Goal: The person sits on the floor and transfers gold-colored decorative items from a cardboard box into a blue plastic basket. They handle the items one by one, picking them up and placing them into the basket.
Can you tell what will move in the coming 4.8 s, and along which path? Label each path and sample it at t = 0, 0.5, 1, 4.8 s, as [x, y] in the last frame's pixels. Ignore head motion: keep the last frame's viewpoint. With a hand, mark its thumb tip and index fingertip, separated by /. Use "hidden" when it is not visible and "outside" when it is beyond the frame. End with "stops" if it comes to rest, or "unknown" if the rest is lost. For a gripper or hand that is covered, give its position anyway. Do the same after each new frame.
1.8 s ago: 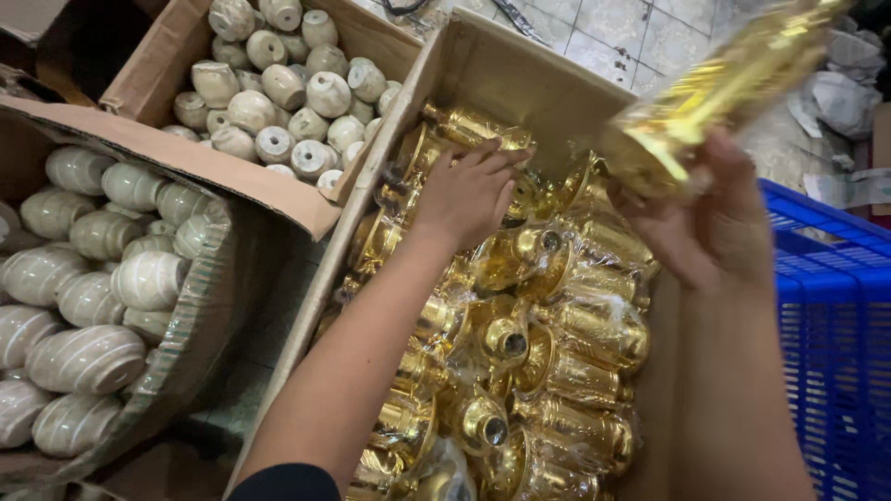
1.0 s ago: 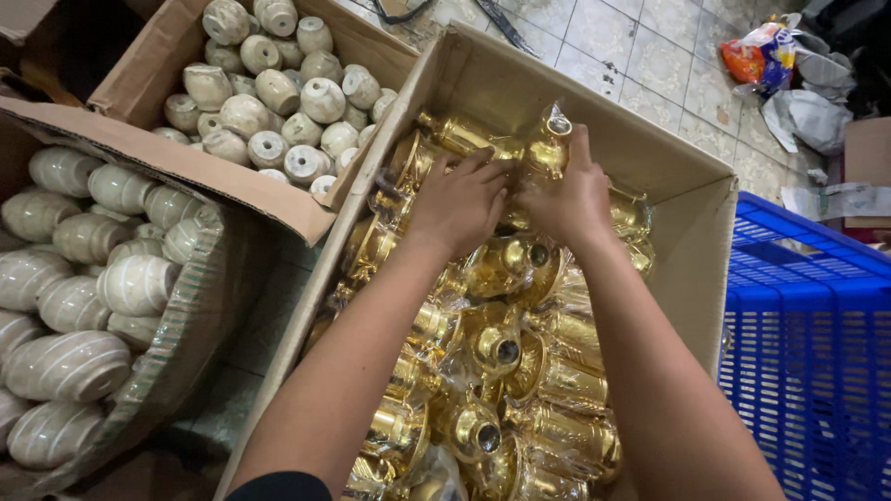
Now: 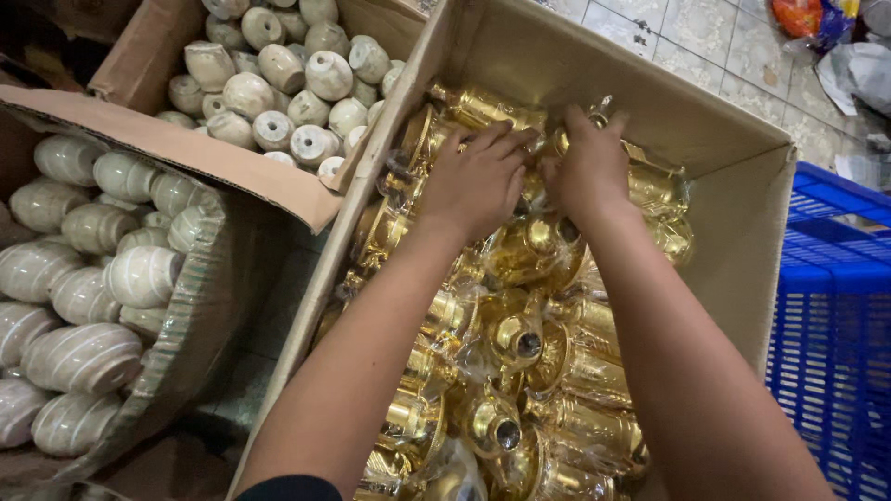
plastic-wrapped gold ornament: [578, 134] [588, 132] [591, 131] [598, 192]
left hand: [525, 169]/[526, 164] [521, 172]/[521, 165] [516, 228]/[534, 209] unknown
right hand: [544, 167]/[557, 132] [555, 175]/[562, 149] [536, 175]/[566, 104] outside

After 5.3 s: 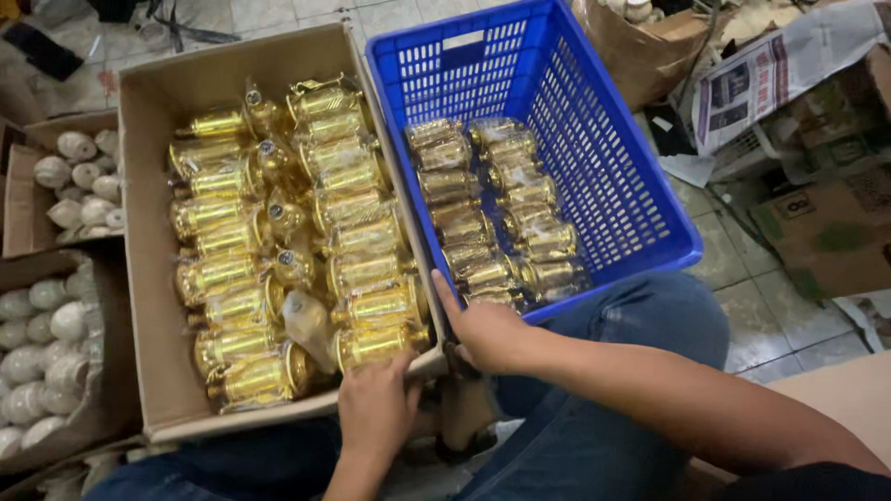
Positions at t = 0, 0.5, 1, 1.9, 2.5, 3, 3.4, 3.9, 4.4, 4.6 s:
plastic-wrapped gold ornament: [497, 299] [497, 299] [499, 307] [481, 188] [432, 325] [438, 323] [437, 324] [431, 345] [202, 328] [219, 338]
left hand: [418, 383]/[413, 356] [371, 340]/[373, 341] [357, 327]/[361, 329] [357, 345]/[354, 322] [409, 322]/[408, 288] [361, 316]/[376, 317] [368, 343]/[381, 343] [400, 418]/[385, 295] [178, 352]/[185, 299] [210, 377]/[196, 315]
right hand: [459, 345]/[435, 269] [500, 173]/[496, 153] [492, 283]/[506, 283] [515, 226]/[508, 159] [438, 302]/[416, 263] [438, 271]/[406, 273] [453, 398]/[405, 275] [439, 398]/[398, 295] [441, 363]/[400, 273] [439, 356]/[397, 275]

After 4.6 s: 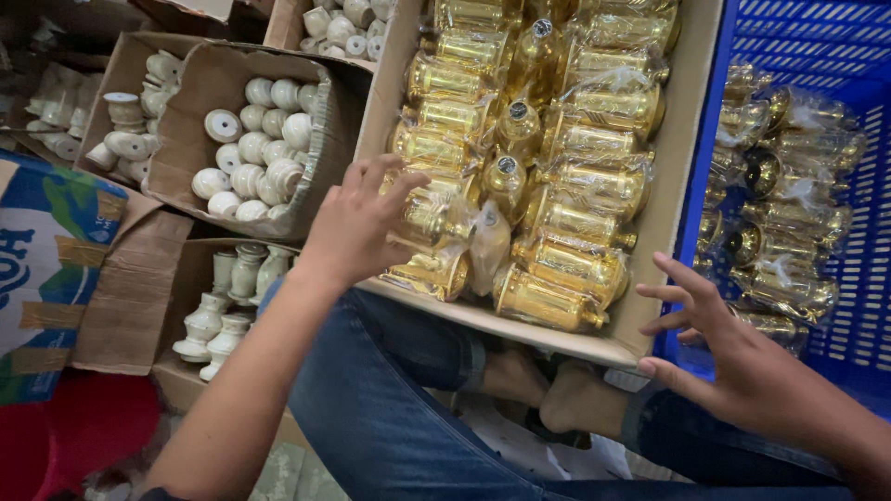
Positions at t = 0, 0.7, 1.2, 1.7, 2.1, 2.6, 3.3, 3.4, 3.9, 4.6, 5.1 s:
plastic-wrapped gold ornament: [425, 216] [425, 255] [437, 249] [428, 260] [427, 253] [423, 255] [420, 257] [423, 258] [427, 266] stops
plastic-wrapped gold ornament: hidden hidden hidden hidden hidden hidden hidden [707, 267] [707, 267] [668, 269] [701, 250]
left hand: [404, 249]/[422, 186] [393, 251]/[430, 229] [413, 272]/[438, 223] [411, 275]/[435, 232] [427, 256]/[431, 194] [407, 247]/[419, 228] [399, 249]/[416, 217] [399, 255]/[415, 217] [413, 260]/[420, 236] [402, 252]/[407, 247] [406, 248]/[408, 246]
right hand: [650, 371]/[653, 256] [647, 362]/[641, 257] [645, 357]/[638, 259] [645, 361]/[631, 262] [644, 361]/[630, 266] [643, 359]/[629, 263] [739, 306]/[726, 245] [810, 263]/[792, 229] [741, 205]/[727, 200] [649, 255]/[646, 246] [676, 272]/[708, 249]

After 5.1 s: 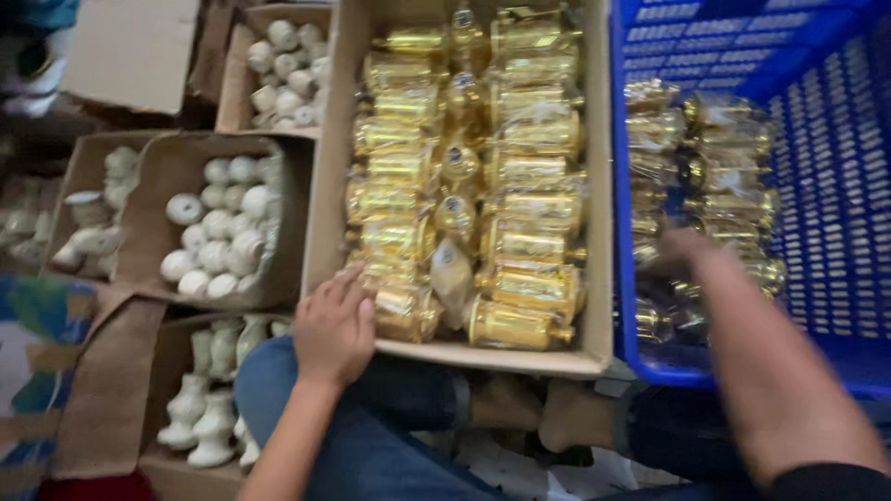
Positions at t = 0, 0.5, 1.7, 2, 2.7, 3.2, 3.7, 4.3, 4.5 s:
plastic-wrapped gold ornament: [651, 253] [748, 93] [381, 268] [382, 264] [385, 262] [400, 269] [401, 267] [387, 269] [386, 267]
left hand: [370, 302]/[373, 298] [375, 307]/[371, 282] [360, 297]/[349, 270] [361, 295]/[360, 275] [360, 291]/[355, 251] [407, 242]/[396, 241] [402, 238]/[389, 243] [362, 301]/[346, 270] [349, 298]/[345, 269]
right hand: [634, 277]/[660, 250] [772, 66]/[812, 2] [397, 253]/[411, 239] [405, 263]/[415, 250] [403, 263]/[417, 235] [405, 262]/[416, 227] [413, 286]/[421, 249] [419, 289]/[432, 264] [412, 292]/[428, 269]

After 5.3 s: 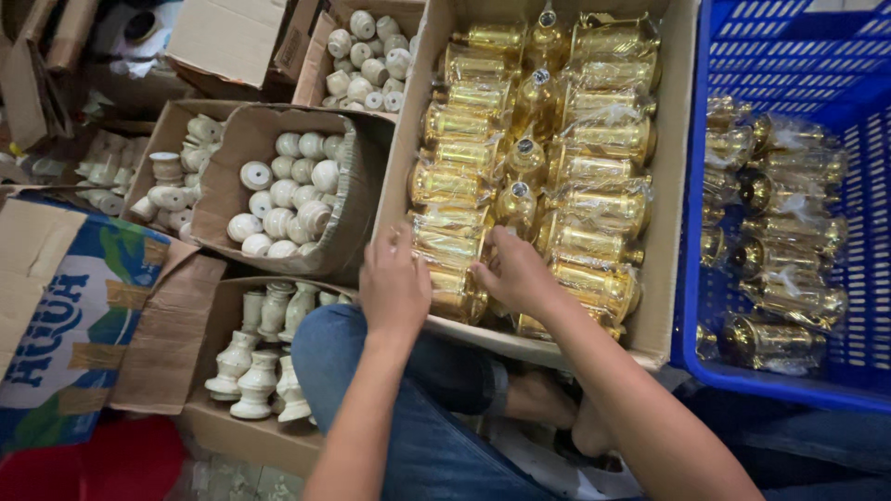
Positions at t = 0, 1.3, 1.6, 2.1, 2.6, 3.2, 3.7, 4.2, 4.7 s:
plastic-wrapped gold ornament: [706, 342] [706, 342] [706, 342] [700, 312] [709, 317] [841, 209] [528, 374] [652, 389] [621, 384]
left hand: [422, 263]/[407, 228] [436, 218]/[431, 213] [380, 216]/[371, 216] [381, 217]/[370, 220] [383, 214]/[374, 218] [445, 244]/[437, 209] [584, 412]/[606, 297] [593, 429]/[628, 294] [534, 334]/[585, 351]
right hand: [473, 271]/[486, 253] [820, 169]/[813, 160] [765, 280]/[765, 276] [671, 344]/[675, 308] [683, 322]/[686, 316] outside [617, 323]/[619, 321] [630, 323]/[633, 328] [628, 386]/[604, 299]

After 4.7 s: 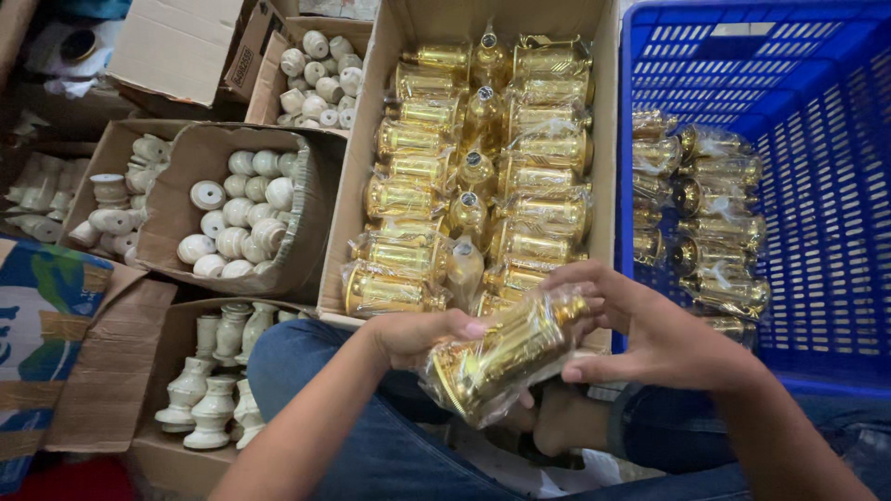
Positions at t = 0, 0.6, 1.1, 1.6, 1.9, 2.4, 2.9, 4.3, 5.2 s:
plastic-wrapped gold ornament: [508, 354] [501, 244] [384, 192] [371, 207] [370, 208] [372, 206] [370, 210] [375, 209] [389, 213]
left hand: [480, 332]/[533, 347] [429, 242]/[404, 205] [439, 289]/[421, 238] [441, 288]/[420, 246] [441, 287]/[421, 242] [437, 288]/[419, 242] [437, 293]/[413, 247] [435, 288]/[408, 238] [443, 284]/[404, 202]
right hand: [565, 374]/[542, 295] [530, 263]/[550, 212] [400, 211]/[416, 172] [398, 218]/[409, 193] [402, 225]/[409, 199] [415, 230]/[416, 186] [403, 224]/[406, 205] [399, 216]/[406, 214] [427, 220]/[414, 198]

